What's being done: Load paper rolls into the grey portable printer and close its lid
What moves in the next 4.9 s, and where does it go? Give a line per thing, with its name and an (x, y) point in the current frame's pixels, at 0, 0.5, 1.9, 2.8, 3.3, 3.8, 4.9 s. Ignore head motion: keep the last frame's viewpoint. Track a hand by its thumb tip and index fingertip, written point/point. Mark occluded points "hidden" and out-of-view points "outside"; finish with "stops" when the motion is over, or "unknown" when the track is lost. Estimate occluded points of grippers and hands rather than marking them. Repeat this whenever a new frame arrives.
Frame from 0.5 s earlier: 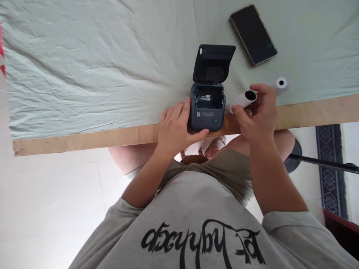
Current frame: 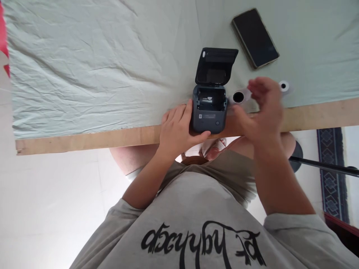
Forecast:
paper roll with narrow core: (283, 87) (276, 89) (265, 96) (264, 91) (270, 88) (217, 104) (204, 165)
left hand: (208, 131)/(191, 101) (208, 131)/(192, 102) (208, 130)/(191, 101) (207, 131)/(190, 101) (208, 131)/(191, 101) (210, 131)/(192, 100) (195, 178)/(205, 156)
right hand: (236, 109)/(252, 81) (266, 100)/(283, 78) (250, 100)/(263, 87) (254, 98)/(270, 83) (266, 93)/(275, 82) (214, 109)/(211, 97) (207, 169)/(210, 174)

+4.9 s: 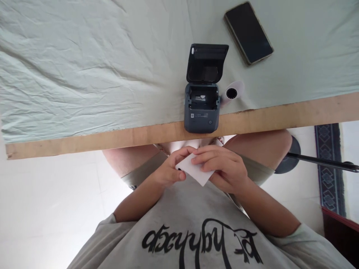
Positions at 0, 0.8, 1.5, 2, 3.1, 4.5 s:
paper roll with narrow core: (195, 167) (206, 143) (202, 95) (201, 108) (203, 118) (203, 118)
left hand: (186, 181)/(198, 157) (173, 142)/(188, 134) (197, 115)/(190, 97) (193, 112)/(189, 96) (200, 121)/(189, 91) (202, 133)/(189, 97)
right hand: (199, 171)/(201, 176) (202, 149)/(209, 148) (208, 98)/(202, 97) (209, 117)/(204, 121) (236, 95)/(232, 105) (215, 105)/(228, 121)

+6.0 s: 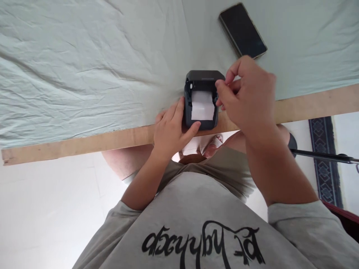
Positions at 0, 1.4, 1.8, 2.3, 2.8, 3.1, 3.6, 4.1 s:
paper roll with wide black core: (230, 88) (230, 88) (230, 88) (230, 88) (230, 88) (230, 92) (232, 97) (206, 89)
paper roll with narrow core: (202, 104) (293, 72) (277, 82) (262, 80) (264, 75) stops
right hand: (220, 83)/(225, 87) (291, 73)/(278, 68) (256, 82)/(269, 86) (254, 88)/(265, 66) (223, 99)/(221, 76) (219, 100)/(224, 83) (218, 105)/(227, 84) (205, 97)/(198, 86)

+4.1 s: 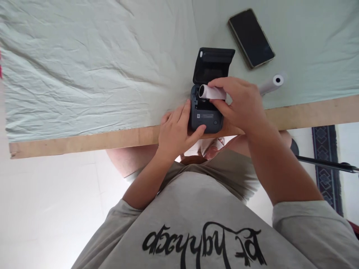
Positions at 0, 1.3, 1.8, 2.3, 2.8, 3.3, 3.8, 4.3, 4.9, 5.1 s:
paper roll with wide black core: (213, 93) (208, 116) stops
left hand: (204, 125)/(190, 101) (200, 123)/(190, 101) (199, 125)/(190, 102) (199, 124)/(189, 102) (202, 126)/(198, 101) (204, 134)/(197, 102) (202, 131)/(197, 102) (210, 135)/(191, 101) stops
right hand: (211, 101)/(205, 90) (228, 100)/(229, 88) (243, 83)/(245, 62) (244, 82)/(238, 68) (210, 108)/(210, 86) (208, 103)/(205, 88) (209, 103)/(204, 87) (221, 95)/(214, 85) stops

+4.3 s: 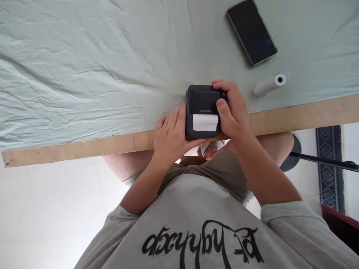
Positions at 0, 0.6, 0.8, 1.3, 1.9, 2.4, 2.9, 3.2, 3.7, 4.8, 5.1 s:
paper roll with wide black core: (205, 123) (205, 123) (205, 123) (205, 123) (205, 123) (205, 123) (205, 123) (205, 123) (205, 123) (252, 95) (235, 88)
left hand: (208, 140)/(187, 104) (207, 138)/(188, 102) (207, 139)/(187, 103) (205, 140)/(187, 103) (206, 139)/(188, 104) (206, 138)/(188, 105) (199, 128)/(182, 102) (199, 128)/(186, 105) (201, 128)/(186, 105) (190, 130)/(186, 105) (190, 130)/(187, 105)
right hand: (218, 100)/(211, 88) (218, 100)/(211, 87) (218, 100)/(211, 87) (220, 96)/(215, 84) (222, 105)/(221, 72) (215, 112)/(219, 71) (213, 118)/(215, 83) (216, 106)/(219, 83) (213, 97)/(208, 95) (230, 98)/(236, 101) (226, 99)/(235, 79)

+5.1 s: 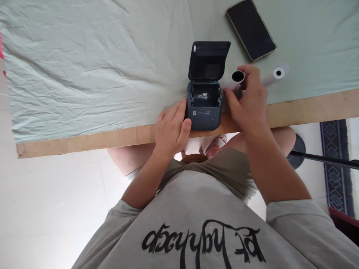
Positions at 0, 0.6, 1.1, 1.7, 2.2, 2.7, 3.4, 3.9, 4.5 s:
paper roll with narrow core: (274, 76) (269, 78) (270, 79) (262, 82) (262, 79) (248, 121) (197, 153) (193, 148) (198, 158)
left hand: (190, 119)/(187, 99) (191, 120)/(187, 99) (193, 119)/(187, 99) (193, 119)/(186, 100) (194, 120)/(187, 100) (199, 158)/(198, 129) (196, 160)/(198, 140) (185, 152)/(191, 135) (198, 164)/(202, 141)
right hand: (225, 93)/(233, 73) (260, 84)/(280, 52) (258, 83)/(273, 70) (259, 96)/(265, 69) (253, 87)/(262, 67) (226, 130)/(256, 107) (199, 157)/(201, 155) (204, 164)/(199, 161) (192, 159)/(188, 157)

